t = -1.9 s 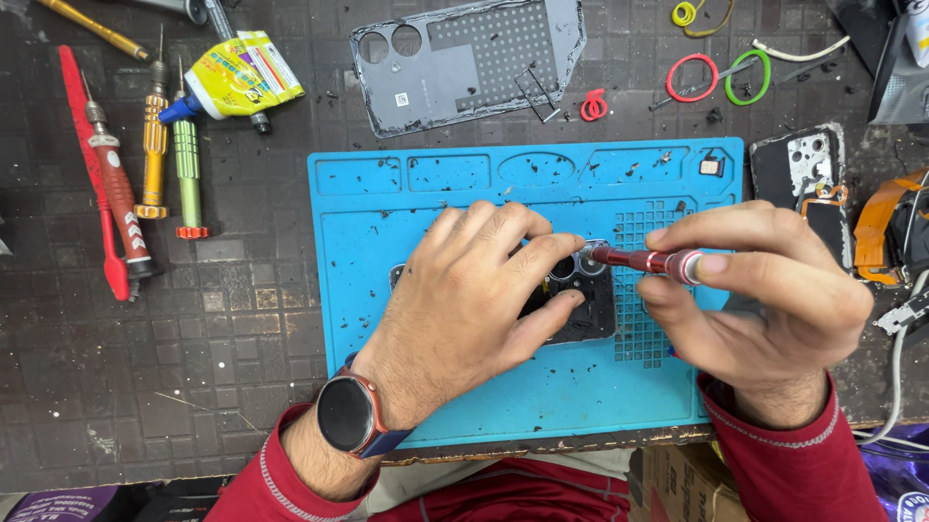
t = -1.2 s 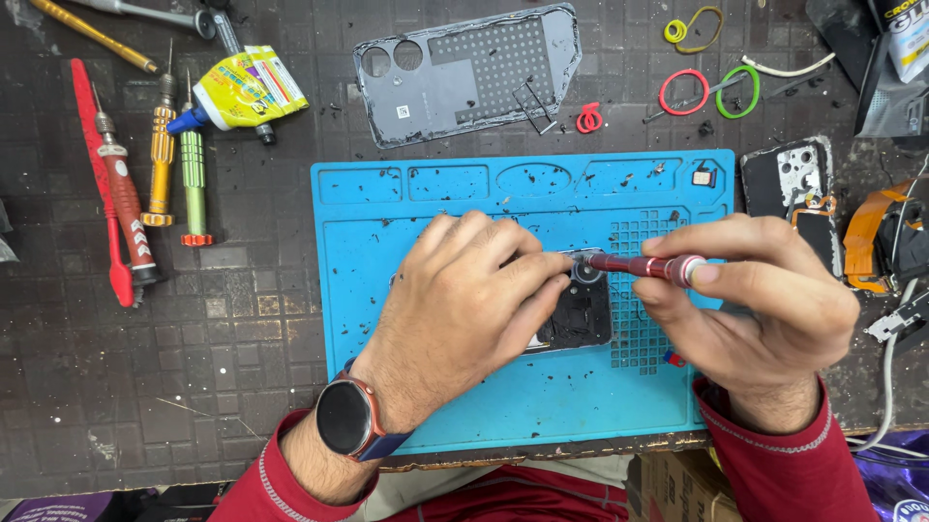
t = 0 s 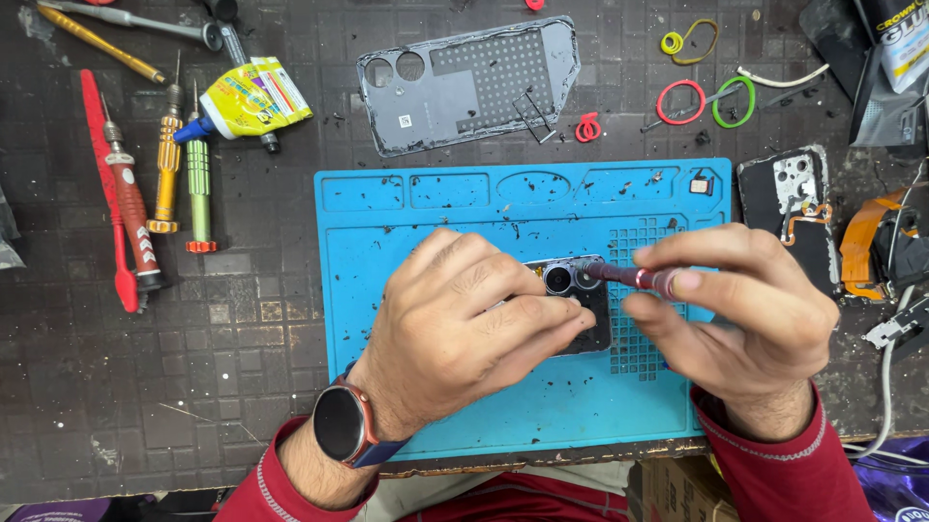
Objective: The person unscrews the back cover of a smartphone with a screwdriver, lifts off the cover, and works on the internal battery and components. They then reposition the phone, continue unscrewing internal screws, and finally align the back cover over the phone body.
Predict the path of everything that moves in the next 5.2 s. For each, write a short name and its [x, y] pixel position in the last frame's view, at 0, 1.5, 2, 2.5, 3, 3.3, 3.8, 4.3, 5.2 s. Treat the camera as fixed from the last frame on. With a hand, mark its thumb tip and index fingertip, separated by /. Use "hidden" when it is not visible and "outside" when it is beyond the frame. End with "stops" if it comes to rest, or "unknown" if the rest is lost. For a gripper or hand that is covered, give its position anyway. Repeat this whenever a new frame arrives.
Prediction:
lavender smartphone with exposed battery: [504, 310] [507, 311] [510, 310] [511, 311] [498, 316] [504, 311] [355, 248] [390, 250] [436, 246]
pinkish-red metal screwdriver: [633, 278] [630, 273] [631, 277] [639, 275] [734, 231] [786, 205] [822, 183] [715, 150] [632, 118]
left hand: [582, 326]/[560, 313] [564, 290]/[557, 267] [553, 287]/[555, 259] [567, 336]/[557, 267] [548, 370]/[555, 261] [554, 369]/[539, 244] [303, 251]/[387, 140] [330, 224]/[417, 145] [401, 218]/[427, 167]
right hand: [627, 284]/[687, 263] [624, 281]/[670, 266] [614, 280]/[668, 269] [604, 284]/[682, 287] [711, 232]/[844, 234] [780, 208]/[876, 215] [793, 182]/[841, 185] [702, 165]/[714, 158] [632, 183]/[673, 155]

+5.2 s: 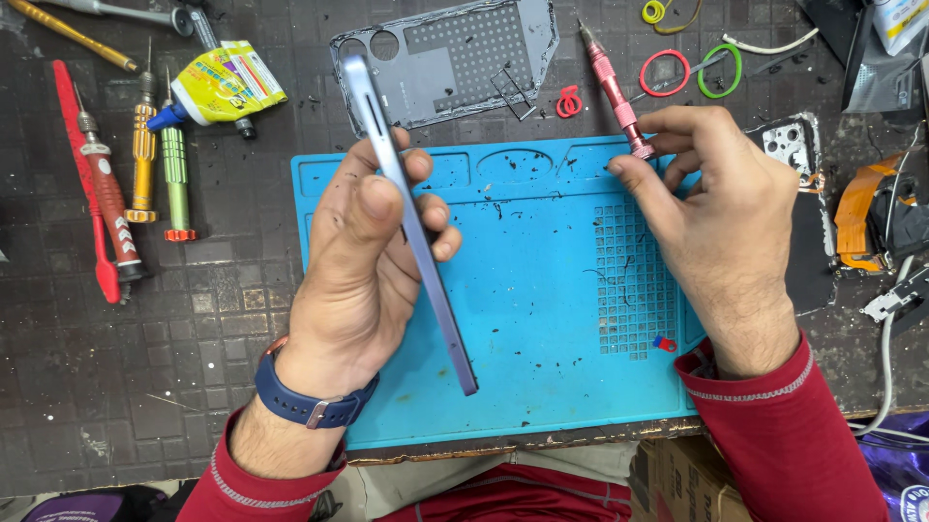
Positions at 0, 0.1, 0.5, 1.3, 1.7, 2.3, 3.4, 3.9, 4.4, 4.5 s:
lavender smartphone with exposed battery: [411, 225] [431, 225] [476, 243] [514, 238] [486, 212] [496, 212] [569, 229] stops
pinkish-red metal screwdriver: [614, 91] [617, 90] [619, 52] stops
left hand: [369, 194]/[401, 146] [396, 194]/[413, 143] [477, 226]/[474, 156] [493, 226]/[500, 183] [442, 211]/[461, 154] [458, 217]/[469, 160] [544, 293]/[574, 285] [549, 294]/[573, 288] [552, 297]/[566, 292] [555, 299]/[564, 296]
right hand: [616, 158]/[656, 126] [616, 157]/[653, 124] [641, 144]/[664, 120] [603, 196]/[609, 181] [591, 252]/[583, 229] [577, 282]/[592, 293] [608, 258]/[578, 289] [609, 255]/[563, 272] [589, 288]/[543, 273] [589, 288]/[541, 275]

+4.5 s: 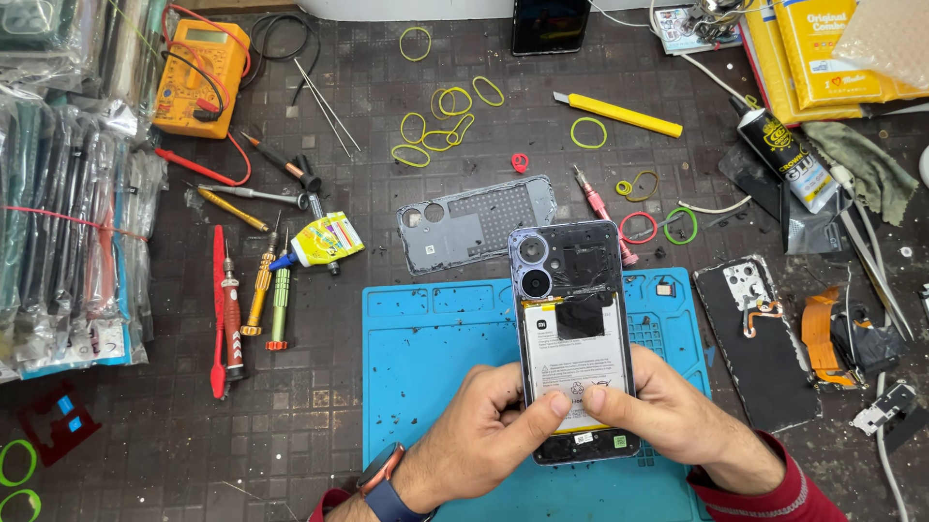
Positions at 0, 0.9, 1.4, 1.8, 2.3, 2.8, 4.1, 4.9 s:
lavender smartphone with exposed battery: [575, 339] [580, 349] [587, 343] [594, 348] [587, 346] [584, 347] [584, 356] [586, 357]
left hand: [562, 402]/[573, 401] [568, 418]/[578, 417] [571, 426]/[589, 432] [572, 431]/[596, 439] [569, 426]/[586, 432] [568, 426]/[587, 430] [571, 438]/[588, 438] [569, 435]/[583, 444]
right hand: [594, 395]/[555, 383] [591, 425]/[556, 396] [595, 433]/[564, 387] [592, 438]/[563, 414] [598, 428]/[561, 385] [608, 417]/[568, 369] [611, 401]/[570, 365] [605, 409]/[565, 375]

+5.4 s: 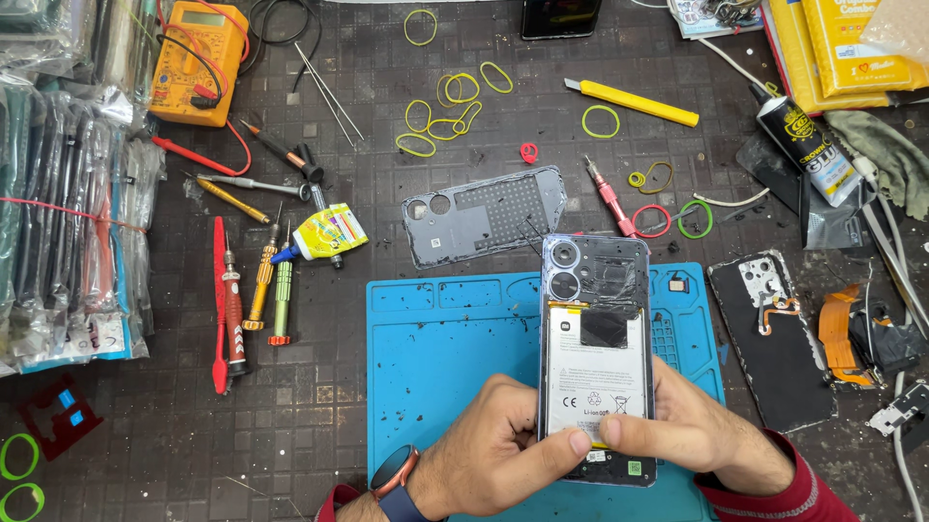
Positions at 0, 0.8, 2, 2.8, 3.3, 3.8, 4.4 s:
lavender smartphone with exposed battery: [597, 357] [600, 356] [598, 358] [577, 388] [584, 402] [559, 412] [558, 413]
left hand: [580, 442]/[598, 439] [583, 444]/[603, 437] [582, 449]/[597, 444] [549, 395]/[574, 424] [558, 410]/[582, 428] [549, 392]/[569, 392] [548, 398]/[566, 395]
right hand: [616, 426]/[577, 370] [606, 445]/[566, 409] [608, 448]/[566, 411] [601, 479]/[548, 423] [614, 390]/[563, 386] [596, 408]/[611, 437] [628, 399]/[577, 411]

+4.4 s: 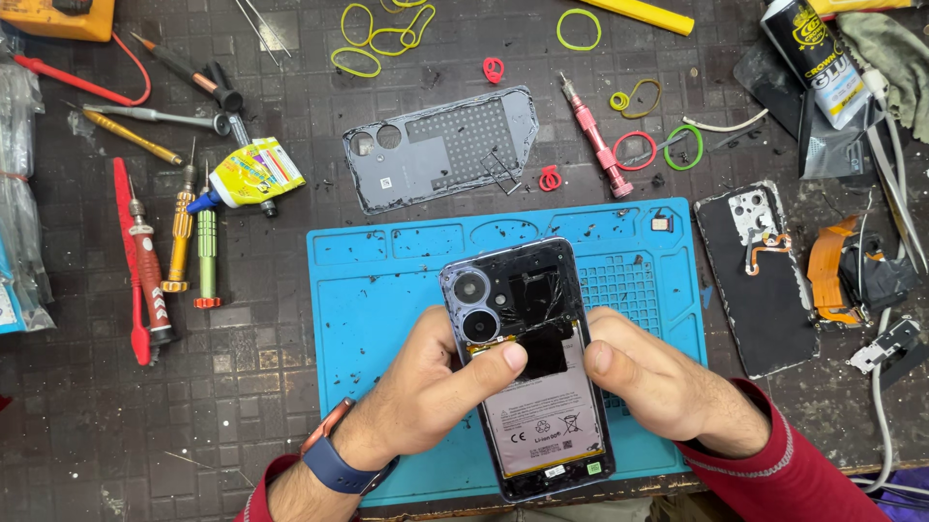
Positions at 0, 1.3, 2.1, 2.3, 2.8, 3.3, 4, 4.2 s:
left hand: [514, 355]/[535, 349] [546, 366]/[555, 341] [547, 371]/[553, 333] stops
right hand: [603, 351]/[549, 363] [585, 299]/[590, 275] [584, 285]/[599, 280] [585, 283]/[597, 278] [616, 272]/[626, 271] [594, 286]/[594, 267] [589, 296]/[606, 287] [610, 279]/[624, 271]

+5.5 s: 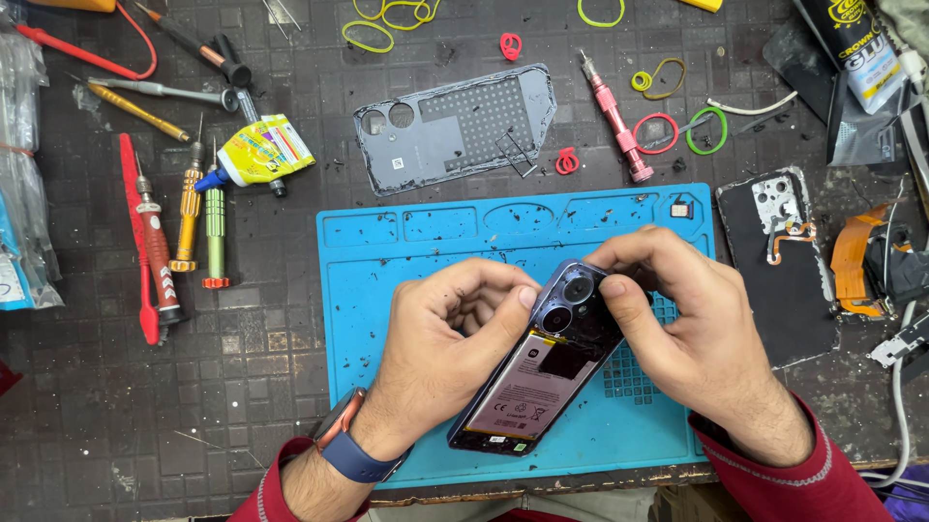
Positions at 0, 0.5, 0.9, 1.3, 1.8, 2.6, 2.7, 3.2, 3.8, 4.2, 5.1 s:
lavender smartphone with exposed battery: [540, 360] [538, 360] [537, 361] [540, 362] [539, 361] [540, 366] [542, 366] [540, 370] [541, 377] [560, 390] [558, 325]
left hand: [527, 295]/[535, 296] [495, 266]/[508, 287] [510, 280]/[523, 280] [528, 296]/[527, 303] [507, 276]/[515, 287] [523, 305]/[530, 303] [525, 307]/[531, 304] [527, 312]/[532, 309] [526, 315]/[524, 308] [507, 301]/[503, 299] [517, 292]/[532, 268]
right hand: [608, 280]/[602, 265] [609, 283]/[602, 271] [609, 283]/[601, 272] [609, 282]/[601, 273] [606, 277]/[598, 268] [609, 273]/[597, 272] [608, 273]/[596, 272] [601, 270]/[589, 267] [593, 270]/[576, 272] [601, 265]/[575, 280] [624, 229]/[604, 224]

